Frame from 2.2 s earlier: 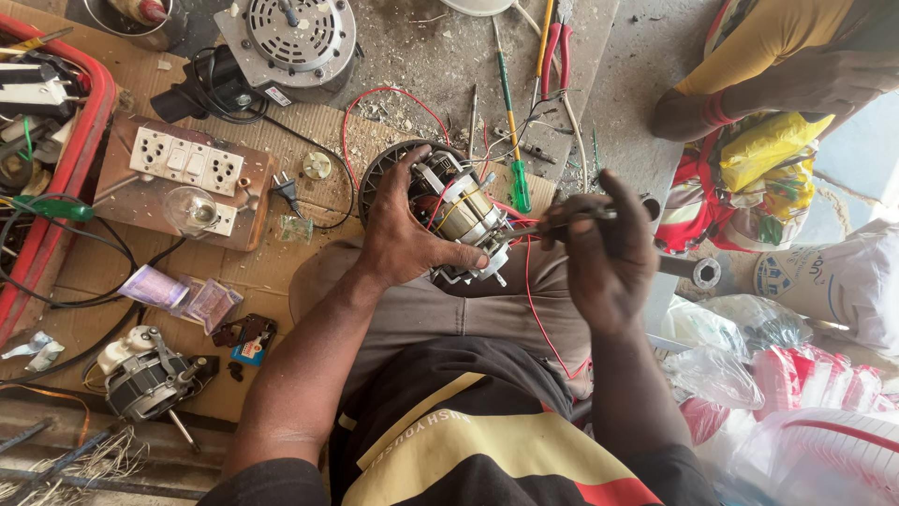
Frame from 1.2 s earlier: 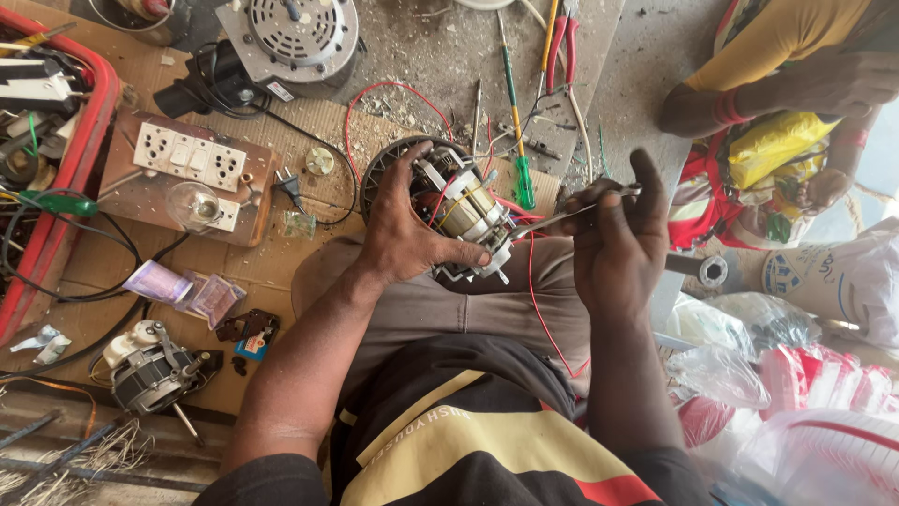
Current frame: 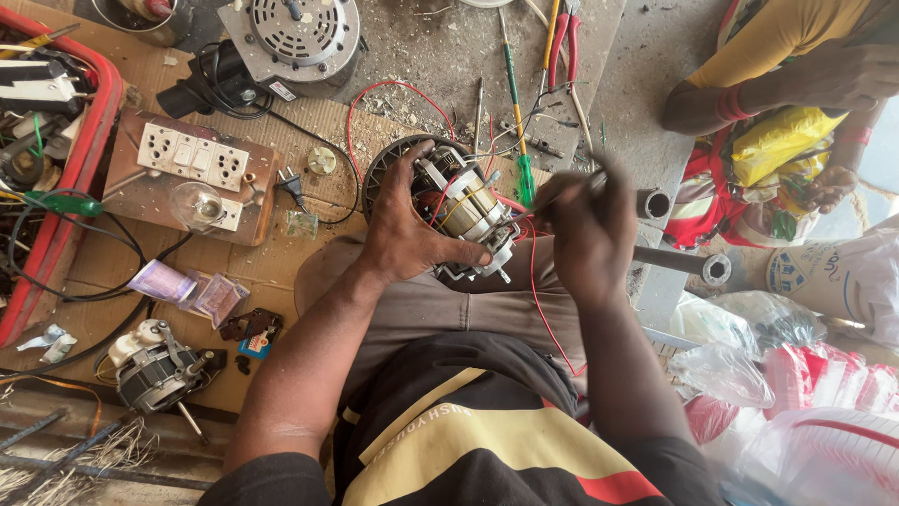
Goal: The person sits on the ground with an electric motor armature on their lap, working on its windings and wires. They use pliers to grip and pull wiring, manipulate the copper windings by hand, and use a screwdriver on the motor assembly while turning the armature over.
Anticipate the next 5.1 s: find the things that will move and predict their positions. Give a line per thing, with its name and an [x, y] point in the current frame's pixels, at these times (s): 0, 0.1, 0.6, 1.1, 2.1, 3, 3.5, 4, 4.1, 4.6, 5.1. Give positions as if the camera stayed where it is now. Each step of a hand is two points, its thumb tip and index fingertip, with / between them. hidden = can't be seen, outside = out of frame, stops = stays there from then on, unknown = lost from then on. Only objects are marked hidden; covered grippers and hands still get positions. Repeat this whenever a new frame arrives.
silver spanner: [559, 198] [541, 213] [555, 221] [561, 194] [539, 227] [536, 237] [558, 216] [573, 201] [576, 208] [534, 229] [536, 216]
right hand: [573, 200]/[585, 167] [555, 190]/[559, 186] [554, 223]/[573, 167] [567, 198]/[572, 187] [531, 235]/[526, 223] [533, 233]/[532, 203] [508, 270]/[486, 265] [593, 188]/[600, 174] [599, 206]/[621, 167] [531, 233]/[528, 214] [511, 265]/[494, 259]

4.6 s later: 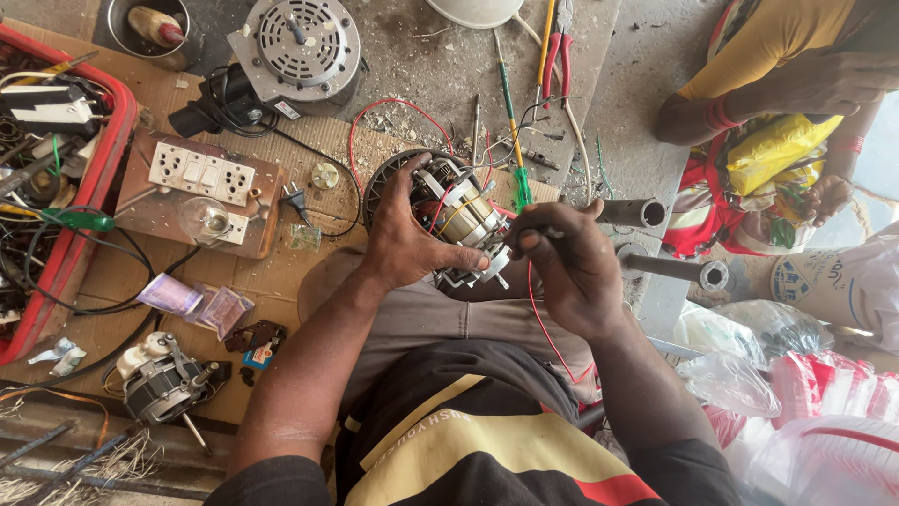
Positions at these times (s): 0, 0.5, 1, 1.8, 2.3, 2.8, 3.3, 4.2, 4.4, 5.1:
electric motor with copper windings and wires: [462, 216] [461, 216] [460, 216] [459, 215] [459, 216] [459, 216] [458, 217] [459, 217] [459, 217] [400, 212]
silver spanner: [531, 236] [533, 225] [535, 217] [508, 241] [522, 224] [550, 228] [551, 209] [522, 234] [514, 239] [456, 214]
left hand: [483, 262]/[428, 155] [482, 262]/[425, 154] [481, 262]/[425, 156] [479, 260]/[423, 156] [480, 262]/[426, 156] [479, 261]/[420, 154] [480, 264]/[425, 157] [480, 261]/[424, 156] [478, 262]/[423, 156] [410, 248]/[381, 156]
right hand: [528, 241]/[525, 222] [509, 272]/[492, 266] [555, 197]/[557, 185] [520, 256]/[508, 242] [545, 206]/[541, 193] [548, 229]/[561, 190] [556, 207]/[564, 186] [529, 241]/[526, 226] [520, 240]/[515, 225] [491, 192]/[492, 175]

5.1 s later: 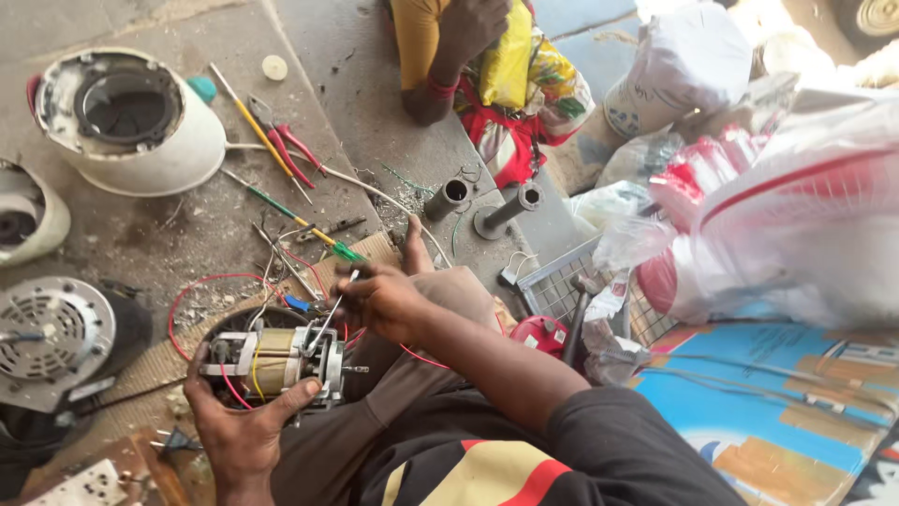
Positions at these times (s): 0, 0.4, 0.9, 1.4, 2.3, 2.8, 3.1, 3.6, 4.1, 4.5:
electric motor with copper windings and wires: [277, 361] [286, 355] [312, 333] [315, 332] [318, 323] [291, 335] [286, 337] [304, 331] [298, 330] [295, 324]
silver spanner: [332, 312] [342, 289] [313, 329] [324, 316] [355, 274] [341, 293] [333, 304] [318, 324] [325, 297] [325, 281]
left hand: [310, 380]/[221, 336] [325, 374]/[238, 329] [353, 353]/[254, 310] [355, 353]/[248, 312] [357, 343]/[249, 306] [338, 353]/[252, 311] [337, 349]/[249, 312] [338, 347]/[245, 312] [335, 344]/[245, 309] [332, 336]/[249, 305]
right hand: [340, 274]/[333, 258] [358, 271]/[337, 231] [363, 298]/[337, 279] [357, 288]/[336, 267] [383, 237]/[366, 205] [345, 353]/[312, 355] [323, 345]/[290, 331] [340, 299]/[318, 277] [341, 270]/[324, 244] [333, 255]/[312, 225]

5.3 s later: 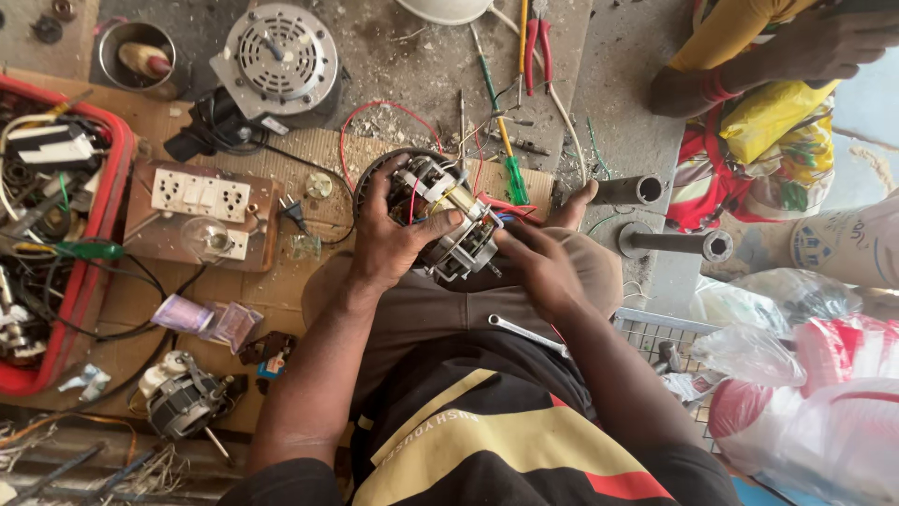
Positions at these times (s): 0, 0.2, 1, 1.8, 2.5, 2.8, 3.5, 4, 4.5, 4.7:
electric motor with copper windings and wires: [449, 215] [452, 217] [466, 211] [480, 212] [529, 243] [529, 252] [504, 243] [457, 226] stops
left hand: [455, 216]/[411, 158] [463, 217]/[418, 159] [486, 219]/[429, 158] [502, 262]/[421, 135] [519, 308]/[470, 163] [550, 329]/[524, 179] [532, 288]/[485, 166] [462, 214]/[437, 169] [453, 200]/[426, 168] [458, 200]/[432, 170]
right hand: [505, 236]/[496, 227] [499, 230]/[489, 221] [515, 230]/[501, 219] [489, 275]/[509, 193] [602, 257]/[537, 197] [608, 214]/[519, 184] [587, 229]/[478, 232] [543, 225]/[464, 246] [503, 236]/[479, 228] [502, 238]/[482, 229]

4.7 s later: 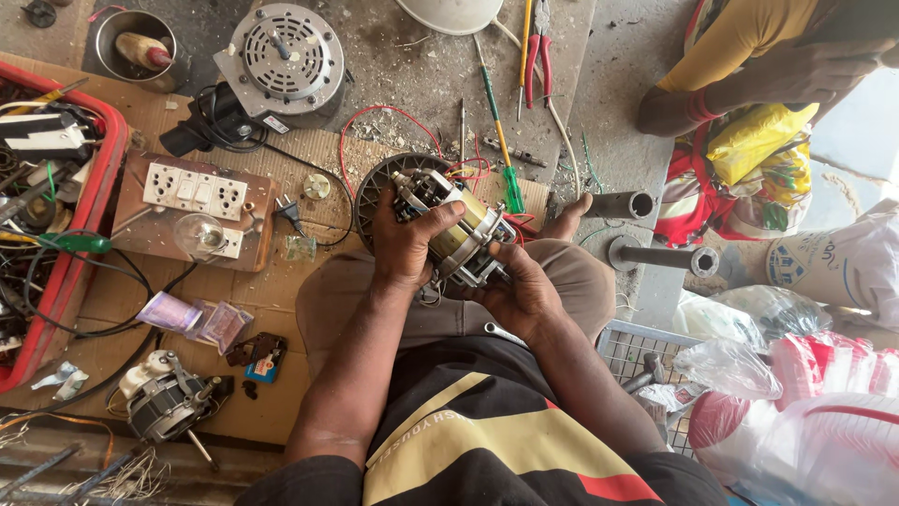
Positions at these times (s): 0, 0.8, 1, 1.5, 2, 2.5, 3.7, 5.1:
electric motor with copper windings and wires: [455, 229] [455, 232] [456, 230] [453, 224] [454, 228] [417, 157] [412, 153] [421, 214]
left hand: [455, 207]/[431, 176] [462, 231]/[433, 173] [465, 229]/[433, 169] [469, 228]/[442, 173] [460, 221]/[441, 174] [411, 182]/[366, 96] [407, 201]/[367, 116] [398, 251]/[366, 166]
right hand: [496, 246]/[476, 236] [508, 251]/[484, 245] [515, 274]/[512, 251] [528, 228]/[523, 210] [582, 247]/[573, 230] [541, 250]/[537, 231] [546, 263]/[543, 244] [543, 256]/[540, 237]

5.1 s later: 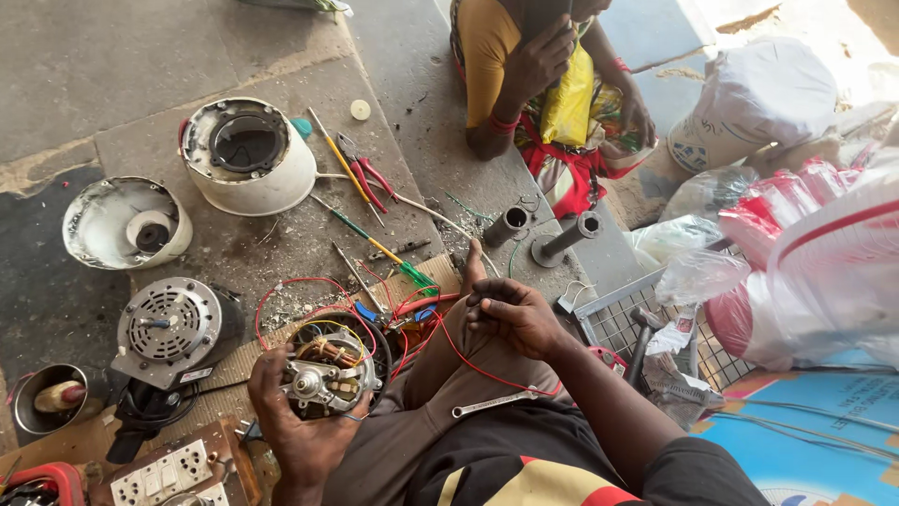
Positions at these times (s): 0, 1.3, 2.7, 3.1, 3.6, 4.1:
left hand: [367, 390]/[285, 352] [282, 453]/[274, 444] [314, 491]/[300, 480] [321, 481]/[301, 468] [353, 423]/[301, 402] [377, 336]/[354, 323]
right hand: [487, 299]/[475, 286] [486, 302]/[474, 288] [530, 273]/[519, 259] [528, 273]/[516, 257] [517, 277]/[505, 264] [391, 396]/[380, 316]

